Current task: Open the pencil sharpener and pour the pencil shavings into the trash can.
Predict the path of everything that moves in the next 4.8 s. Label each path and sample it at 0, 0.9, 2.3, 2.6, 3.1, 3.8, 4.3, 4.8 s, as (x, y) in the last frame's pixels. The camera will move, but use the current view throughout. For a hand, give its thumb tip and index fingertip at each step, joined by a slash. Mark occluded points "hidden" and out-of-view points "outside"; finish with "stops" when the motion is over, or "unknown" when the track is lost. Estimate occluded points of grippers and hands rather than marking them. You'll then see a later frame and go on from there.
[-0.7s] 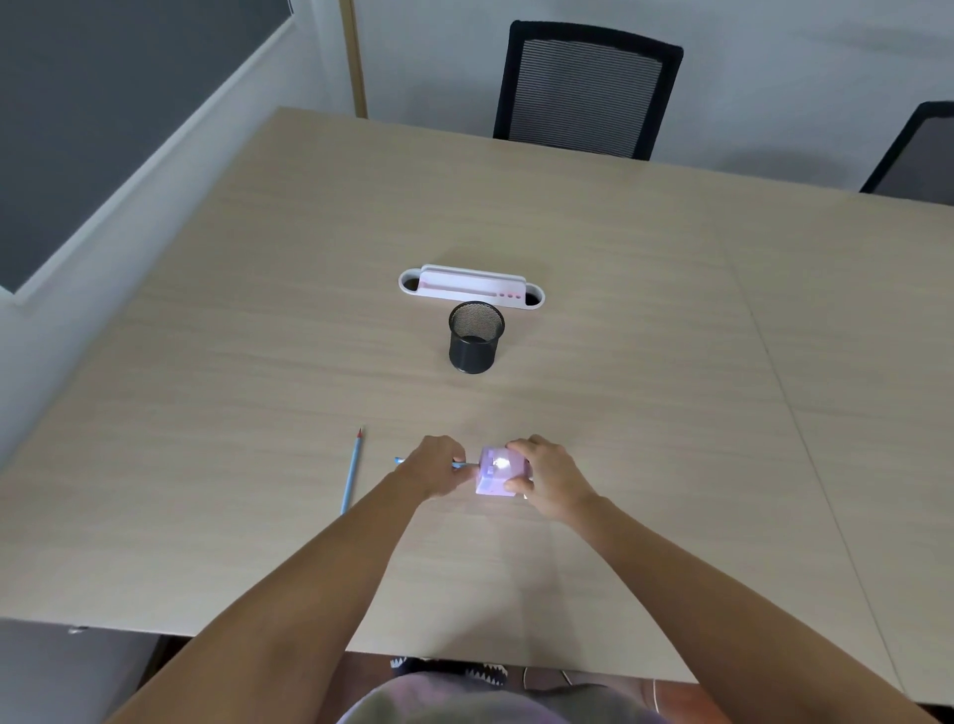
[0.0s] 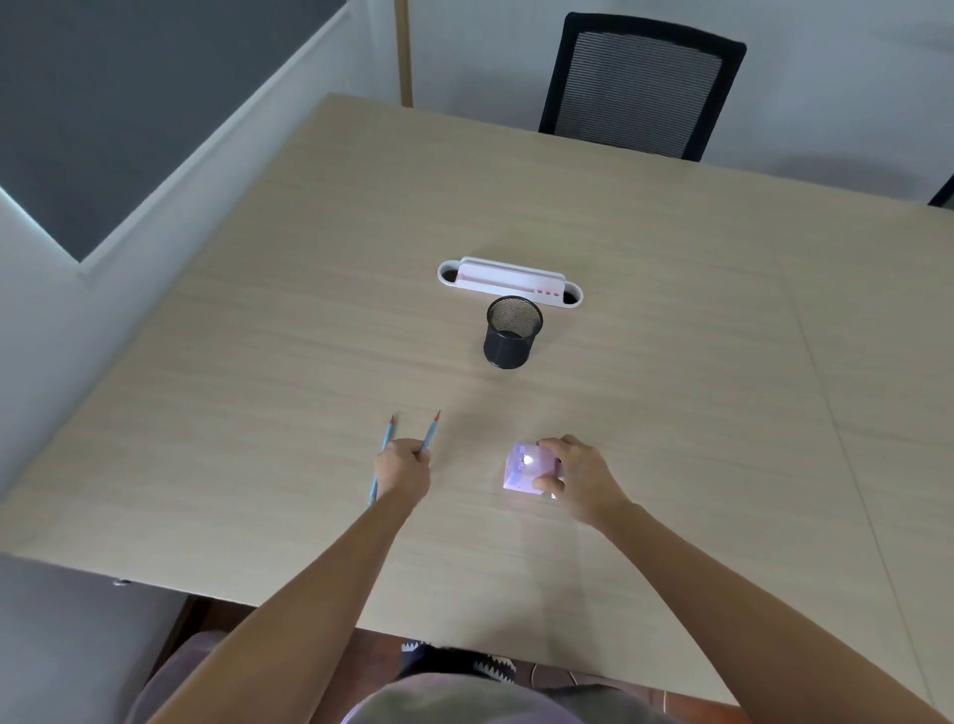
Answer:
blue pencil: (422, 446) (399, 461) stops
purple pencil sharpener: (529, 469) (528, 467) (501, 498) hidden hidden hidden hidden hidden
pink shavings drawer: hidden hidden (145, 672) outside outside outside outside (70, 711)
left hand: (418, 456)/(427, 467) (501, 493)/(496, 439) (177, 689)/(140, 676) outside outside outside outside outside/(60, 718)
right hand: (542, 479)/(541, 450) (538, 481)/(539, 449) (263, 560)/(246, 508) (119, 609)/(102, 560) (120, 598)/(91, 539) (131, 589)/(91, 540) (145, 585)/(90, 541) (161, 569)/(127, 509)

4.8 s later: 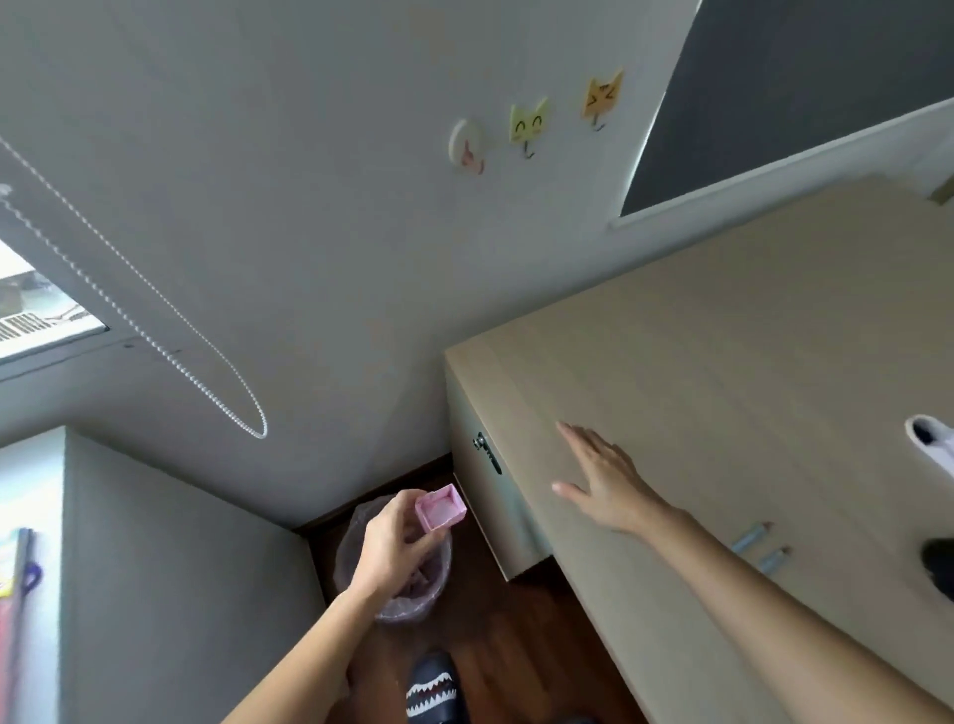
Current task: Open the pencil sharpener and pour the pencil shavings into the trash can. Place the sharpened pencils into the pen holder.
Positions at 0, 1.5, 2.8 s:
blue pencil: (772, 561) (772, 561) (777, 601)
blue pencil: (750, 539) (750, 539) (721, 508)
pink shavings drawer: (440, 508) (887, 704) hidden
left hand: (445, 537)/(436, 507) outside/(907, 707) (730, 497)/(719, 499)
right hand: (555, 479)/(562, 417) outside (784, 580)/(787, 582)

